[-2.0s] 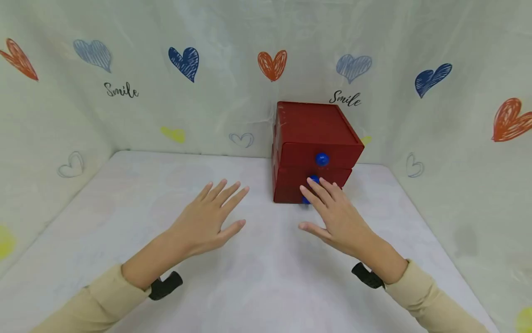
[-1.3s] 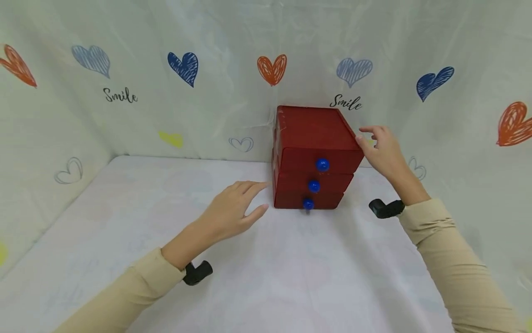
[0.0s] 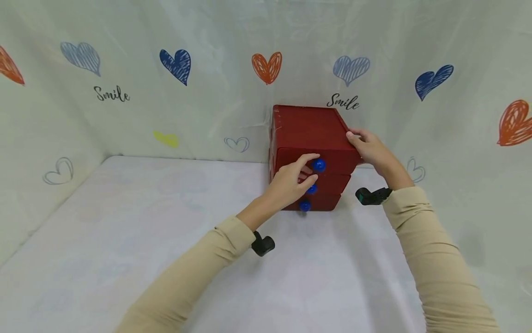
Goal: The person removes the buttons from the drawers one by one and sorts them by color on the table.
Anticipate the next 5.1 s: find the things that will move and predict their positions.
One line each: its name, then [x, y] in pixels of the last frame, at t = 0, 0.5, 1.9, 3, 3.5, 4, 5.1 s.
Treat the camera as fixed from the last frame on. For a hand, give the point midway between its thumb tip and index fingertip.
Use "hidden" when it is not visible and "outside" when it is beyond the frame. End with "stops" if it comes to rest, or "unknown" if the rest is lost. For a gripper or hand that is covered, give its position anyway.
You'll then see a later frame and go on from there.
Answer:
red drawer with blue knob: [319, 160] [320, 160] [324, 173] [332, 198] [335, 210] stops
left hand: [317, 168] [322, 165] [327, 182] [335, 213] [340, 228] [339, 229] [331, 178]

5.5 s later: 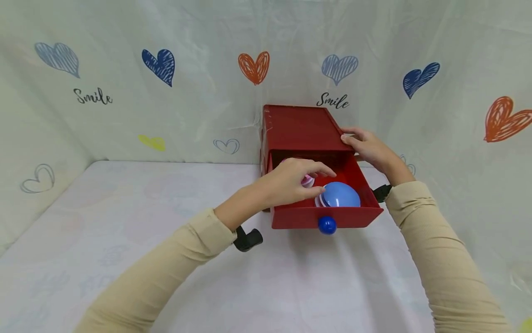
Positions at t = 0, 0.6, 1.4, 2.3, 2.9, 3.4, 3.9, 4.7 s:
blue push button with white base: [339, 197] [339, 197] [336, 198] [335, 198] [334, 199] [335, 197] [336, 192] [299, 166]
left hand: [328, 185] [341, 199] [341, 206] [341, 208] [342, 207] [342, 204] [343, 198] [314, 167]

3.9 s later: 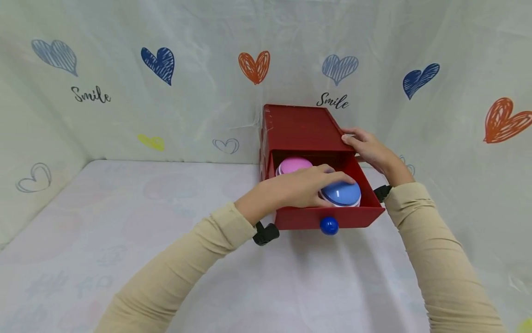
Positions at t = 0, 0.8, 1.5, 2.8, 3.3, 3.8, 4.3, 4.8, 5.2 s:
blue push button with white base: [340, 193] [309, 167] [257, 163] [232, 197] stops
left hand: [344, 198] [315, 168] [260, 164] [234, 198] stops

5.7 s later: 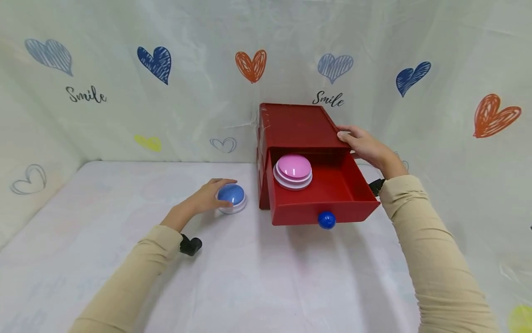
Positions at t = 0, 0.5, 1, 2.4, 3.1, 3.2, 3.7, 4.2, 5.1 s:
pink push button with white base: [293, 170] [293, 170] [293, 170] [295, 172] [295, 173] [295, 173] [306, 166] [292, 161] [215, 168]
left hand: [232, 193] [244, 148] [296, 159] [301, 174] [302, 174] [302, 175] [312, 169] [298, 161] [220, 167]

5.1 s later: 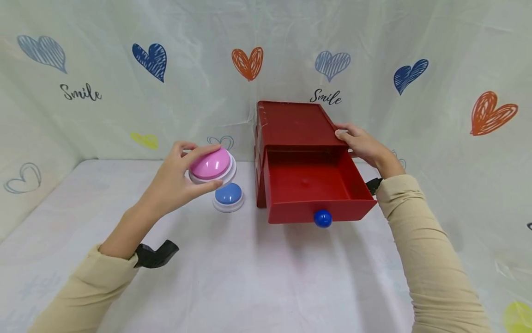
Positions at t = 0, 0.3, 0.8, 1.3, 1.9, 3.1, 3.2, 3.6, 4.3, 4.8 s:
pink push button with white base: [211, 166] [193, 173] [187, 187] [187, 195] stops
left hand: [215, 165] [195, 173] [187, 187] [188, 195] [187, 198] [187, 197] [186, 194] [203, 176] [286, 218] [317, 229]

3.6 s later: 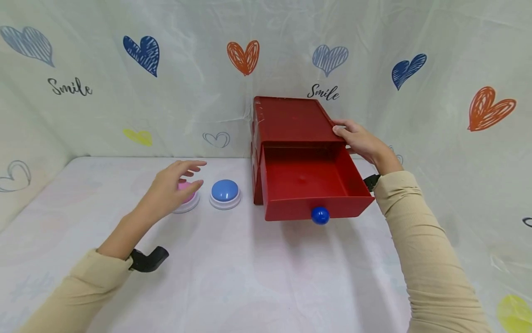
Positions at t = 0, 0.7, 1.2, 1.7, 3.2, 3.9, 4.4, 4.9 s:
red drawer with blue knob: [319, 203] [319, 203] [319, 203] [319, 203] [315, 181] [308, 163] [304, 157] [303, 154]
left hand: [199, 174] [283, 216] [315, 227] [323, 224] [317, 194] [308, 170] [305, 162] [304, 158]

